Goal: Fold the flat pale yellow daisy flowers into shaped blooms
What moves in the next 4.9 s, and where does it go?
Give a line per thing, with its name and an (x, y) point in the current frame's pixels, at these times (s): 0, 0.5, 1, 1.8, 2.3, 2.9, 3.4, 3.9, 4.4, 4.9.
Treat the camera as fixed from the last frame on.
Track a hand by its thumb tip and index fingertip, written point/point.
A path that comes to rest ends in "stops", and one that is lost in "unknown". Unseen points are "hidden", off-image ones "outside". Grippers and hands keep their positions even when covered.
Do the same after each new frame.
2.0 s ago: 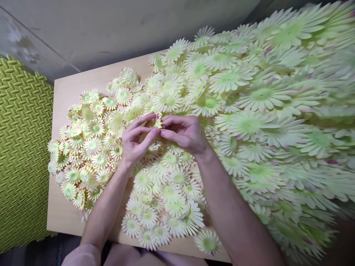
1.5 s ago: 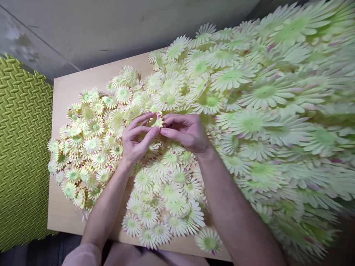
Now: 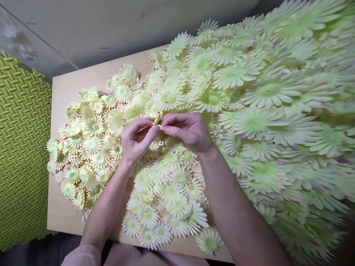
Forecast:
stack of pale yellow daisy petal layers: (158, 120) (157, 120) (156, 120) (154, 121) (142, 120) (160, 121) (160, 119) stops
flat pale yellow daisy layer: hidden hidden hidden (159, 125) (227, 104) hidden hidden hidden hidden hidden
left hand: (158, 129)/(156, 126) (160, 129)/(156, 129) (157, 127)/(155, 128) (156, 128)/(152, 125) (136, 118)/(136, 122) (154, 126)/(155, 128) (155, 127)/(154, 131) (155, 128)/(155, 131) (158, 130)/(158, 131) (159, 129)/(160, 128)
right hand: (162, 129)/(162, 132) (160, 131)/(160, 132) (160, 131)/(161, 132) (161, 130)/(161, 131) (211, 106)/(199, 118) (159, 132)/(159, 132) (157, 134)/(160, 133) (158, 133)/(160, 133) (159, 131)/(161, 132) (161, 130)/(163, 131)

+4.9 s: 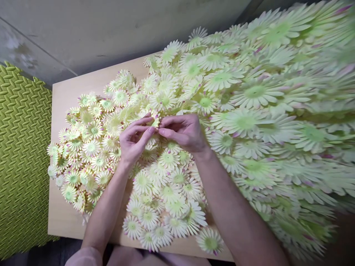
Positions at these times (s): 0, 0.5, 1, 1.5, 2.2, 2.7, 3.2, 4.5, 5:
left hand: (155, 131)/(156, 131) (156, 131)/(154, 129) (155, 131)/(154, 129) (154, 131)/(153, 130) (155, 131)/(153, 129) (156, 132)/(154, 130) (146, 127)/(148, 124) (152, 131)/(153, 132) (153, 131)/(154, 132)

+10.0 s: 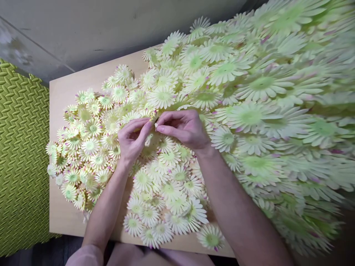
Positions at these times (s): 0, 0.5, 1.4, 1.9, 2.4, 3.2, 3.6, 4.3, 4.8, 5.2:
stack of pale yellow daisy petal layers: (153, 120) (143, 117) (156, 119) (156, 118) (157, 118) (155, 119) (155, 118) (154, 118) stops
flat pale yellow daisy layer: (157, 123) (202, 102) (177, 111) stops
left hand: (152, 127)/(153, 124) (136, 120)/(137, 119) (154, 128)/(156, 126) (155, 129)/(157, 127) (155, 130)/(157, 128) (155, 129)/(154, 124) (154, 128)/(153, 124) (155, 128)/(154, 125) (155, 128)/(154, 125) (158, 131)/(154, 125)
right hand: (158, 129)/(157, 129) (183, 116)/(178, 119) (156, 130)/(159, 128) (156, 129)/(160, 126) (156, 129)/(160, 127) stops

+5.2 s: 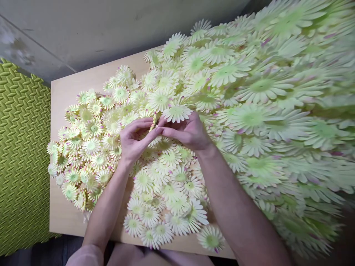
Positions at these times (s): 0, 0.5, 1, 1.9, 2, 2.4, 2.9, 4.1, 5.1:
stack of pale yellow daisy petal layers: (154, 121) (144, 116) (156, 121) (157, 120) (157, 120) (158, 121) (155, 124) (157, 117) (157, 116)
flat pale yellow daisy layer: (177, 112) (188, 94) (180, 108) stops
left hand: (159, 131)/(155, 126) (139, 121)/(139, 120) (153, 126)/(155, 127) (156, 129)/(157, 129) (156, 130)/(157, 129) (156, 131)/(157, 128) (153, 128)/(153, 126) (155, 128)/(156, 124) (151, 125)/(155, 125)
right hand: (158, 131)/(159, 129) (191, 106)/(190, 123) (156, 133)/(159, 129) (159, 127)/(161, 128) (159, 127)/(161, 128) (160, 127)/(161, 127) (159, 130)/(161, 130) (157, 126)/(159, 127) (154, 132)/(160, 127)

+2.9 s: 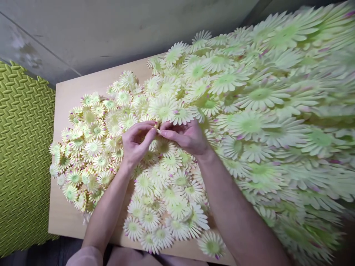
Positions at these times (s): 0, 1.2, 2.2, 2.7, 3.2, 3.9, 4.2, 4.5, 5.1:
stack of pale yellow daisy petal layers: (158, 127) (159, 121) (159, 120) (159, 120) (159, 119) (159, 119) stops
left hand: (155, 131)/(155, 129) (157, 131)/(158, 128) (153, 129)/(157, 128) (153, 129)/(157, 129) (153, 129)/(157, 129) (154, 129)/(158, 128) (154, 129)/(158, 128) (154, 128)/(158, 127) (156, 130)/(163, 127)

